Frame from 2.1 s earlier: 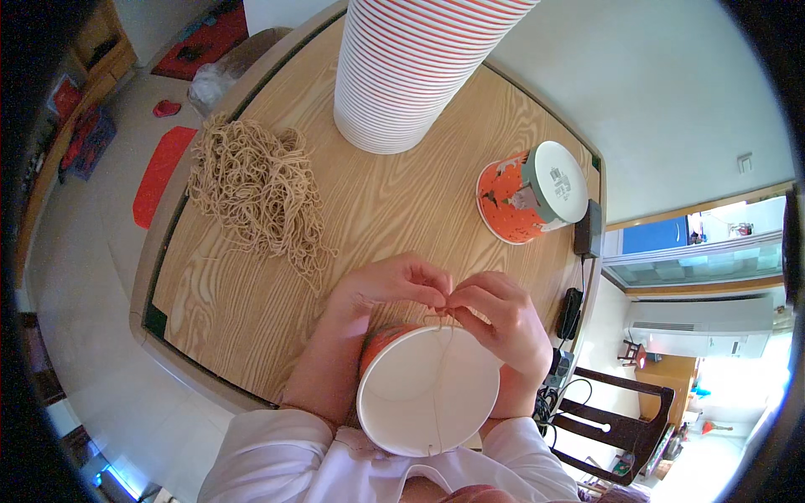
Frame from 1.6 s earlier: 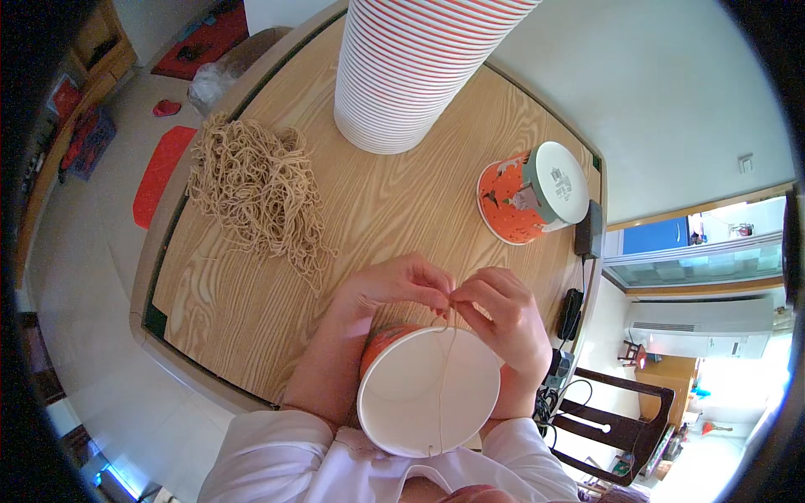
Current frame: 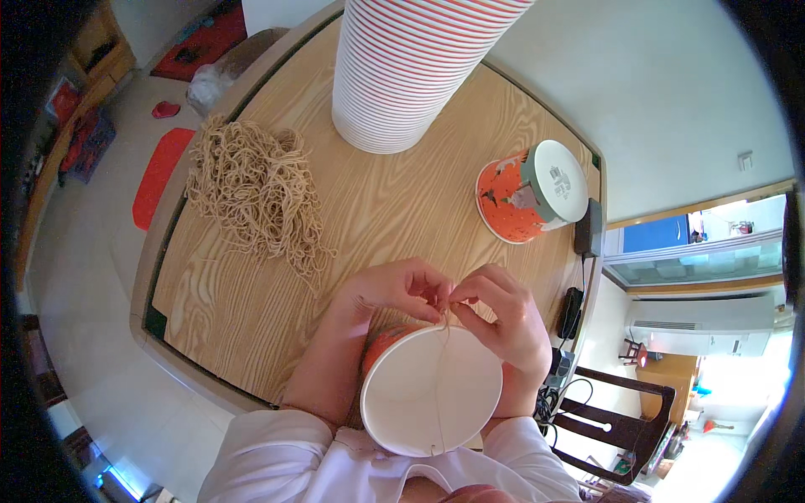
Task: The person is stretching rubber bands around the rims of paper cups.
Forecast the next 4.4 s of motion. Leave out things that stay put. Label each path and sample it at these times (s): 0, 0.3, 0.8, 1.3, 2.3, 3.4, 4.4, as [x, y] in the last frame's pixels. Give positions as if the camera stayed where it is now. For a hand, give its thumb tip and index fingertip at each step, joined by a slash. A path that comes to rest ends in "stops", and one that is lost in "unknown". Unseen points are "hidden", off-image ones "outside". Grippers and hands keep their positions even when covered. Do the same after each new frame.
orange paper bucket cup: [430, 389] [430, 388] [430, 388] [429, 389] [366, 325] [590, 162] [547, 197]
tan elastic string: [443, 352] [443, 351] [444, 349] [467, 346] hidden hidden hidden
left hand: [438, 322]/[438, 315] [438, 318]/[449, 308] [439, 313]/[434, 310] [436, 328]/[428, 322] [281, 301]/[266, 313] [524, 173]/[546, 127] [462, 195]/[479, 173]
right hand: [456, 310]/[455, 297] [456, 311]/[454, 299] [453, 315]/[463, 307] [476, 310]/[485, 302] [442, 317]/[436, 291] [579, 215]/[607, 200] [560, 225]/[611, 209]

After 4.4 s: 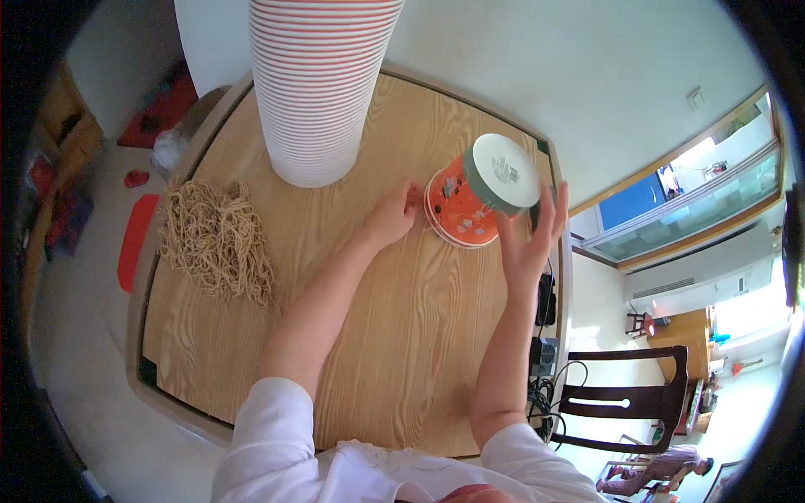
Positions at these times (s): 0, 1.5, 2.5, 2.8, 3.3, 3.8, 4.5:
left hand: [408, 210]/[420, 186] [443, 226]/[438, 219] [438, 222]/[434, 219] [438, 222]/[437, 216] [439, 220]/[438, 213] [393, 168]/[393, 147] outside
right hand: [499, 214]/[545, 183] [500, 202]/[508, 197] [486, 217]/[494, 208] [447, 234]/[459, 227] [448, 232]/[456, 228] [459, 154]/[466, 127] unknown

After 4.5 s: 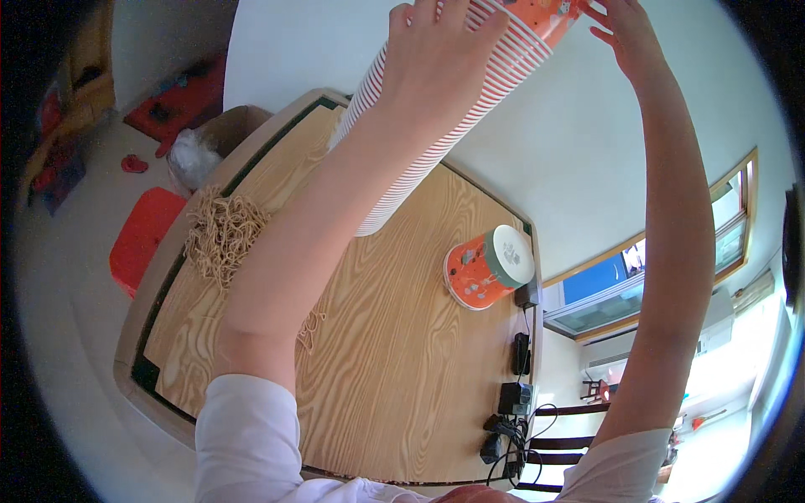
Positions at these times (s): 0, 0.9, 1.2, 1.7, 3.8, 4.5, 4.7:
orange paper bucket cup: [547, 18] [668, 116] [435, 284] [400, 359] [435, 370] stops
left hand: [497, 54]/[497, 12] [516, 32]/outside [370, 223]/[358, 208] [360, 294]/[339, 297] [452, 330]/[467, 281] [446, 323]/[451, 297] [439, 305]/[442, 293]
right hand: outside [700, 227]/[702, 194] [508, 286]/[503, 270] [424, 320]/[418, 297] [449, 315]/[449, 305] [457, 311]/[460, 303] [463, 309]/[466, 299]

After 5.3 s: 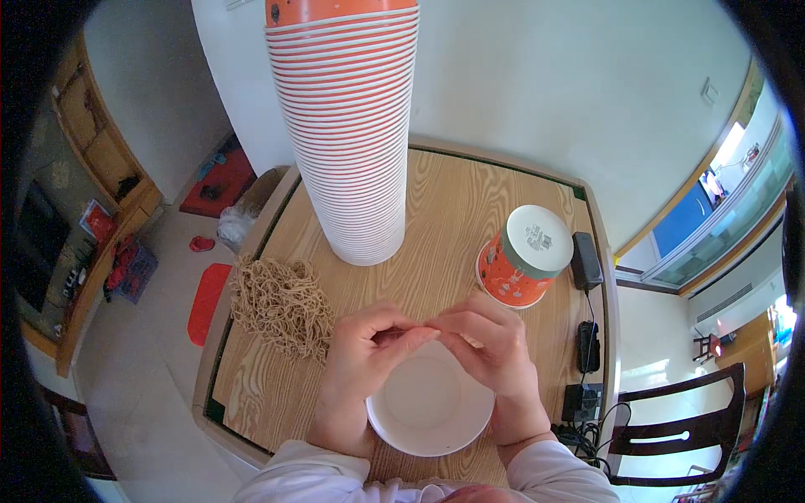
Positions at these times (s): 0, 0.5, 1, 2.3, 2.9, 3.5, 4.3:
orange paper bucket cup: [430, 395] [430, 395] [411, 366] [422, 368] [422, 368] [422, 368] [420, 359]
left hand: [432, 339]/[425, 332] [419, 337]/[417, 327] [404, 326]/[401, 321] [417, 330]/[415, 318] [416, 330]/[412, 322] [416, 333]/[415, 322] [410, 312]/[408, 304]
right hand: [437, 338]/[436, 325] [439, 331]/[448, 328] [443, 324]/[441, 314] [442, 324]/[443, 313] [439, 332]/[444, 318] [439, 329]/[445, 318] [451, 318]/[452, 309]

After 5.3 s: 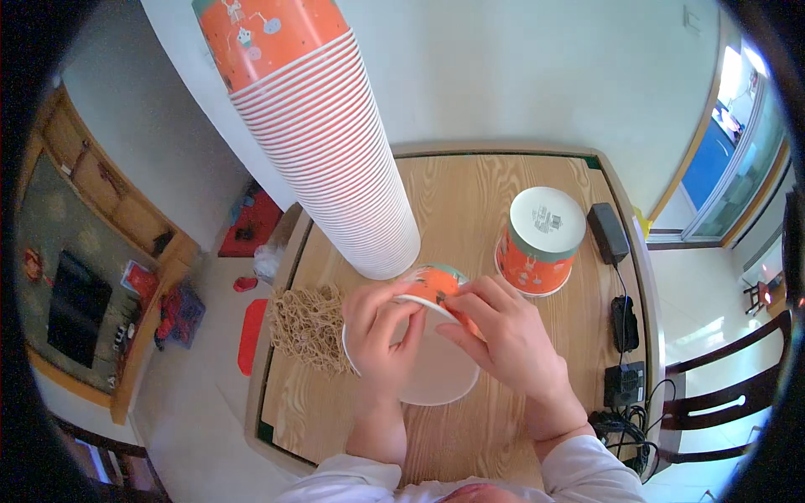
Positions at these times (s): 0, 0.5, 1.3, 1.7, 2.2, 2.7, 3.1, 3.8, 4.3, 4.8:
orange paper bucket cup: [421, 337] [426, 346] [454, 408] [466, 412] [468, 410] [470, 409] [472, 408] [468, 405] [473, 405] [467, 403]
tan elastic string: hidden hidden [449, 330] [460, 336] [464, 330] [466, 332] [467, 334] [464, 325] [474, 341] [458, 334]
left hand: [419, 308]/[414, 306] [436, 317]/[431, 312] [443, 354]/[439, 345] [457, 330]/[460, 331] [464, 336]/[470, 337] [467, 331]/[477, 325] [465, 334]/[469, 335] [449, 325]/[448, 333] [466, 350]/[476, 342] [439, 334]/[448, 340]
right hand: [456, 320]/[457, 302] [456, 310]/[452, 295] [454, 322]/[457, 317] [465, 322]/[467, 319] [468, 306]/[463, 296] [465, 326]/[448, 312] [469, 321]/[471, 312] [474, 313]/[478, 310] [473, 322]/[473, 317] [467, 330]/[466, 323]

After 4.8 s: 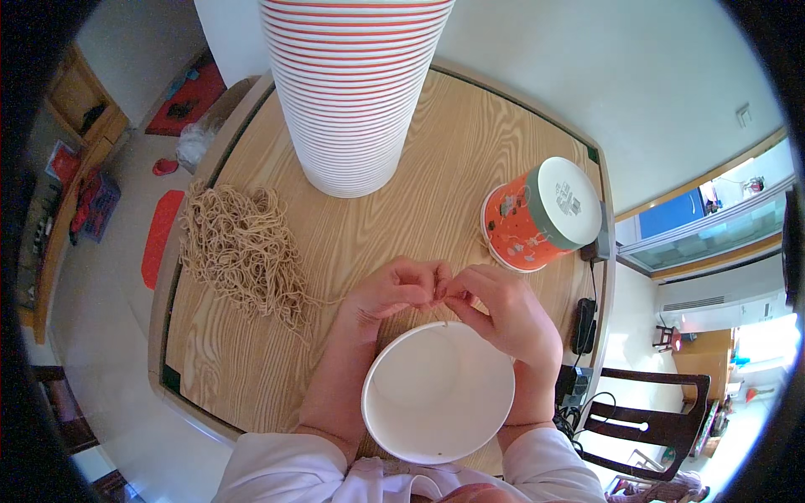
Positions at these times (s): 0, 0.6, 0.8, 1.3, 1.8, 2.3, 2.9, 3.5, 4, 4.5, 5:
tan elastic string: [441, 304] [457, 316] [454, 318] [451, 305] [444, 315] [459, 318] [451, 333] [451, 312] stops
left hand: [420, 300]/[423, 307] [437, 313]/[454, 306] [435, 315]/[447, 311] [432, 321]/[438, 301] [425, 321]/[427, 317] [444, 322]/[451, 317] [432, 332]/[434, 326] [440, 304]/[441, 293] [434, 307]/[432, 297] stops
right hand: [454, 302]/[456, 294] [480, 318]/[484, 311] [471, 316]/[474, 310] [475, 303]/[482, 298] [476, 302]/[482, 297] [476, 303]/[483, 298] [477, 305]/[476, 288] [449, 312]/[449, 291] [475, 302]/[476, 293] [456, 312]/[454, 297] [459, 307]/[459, 298]

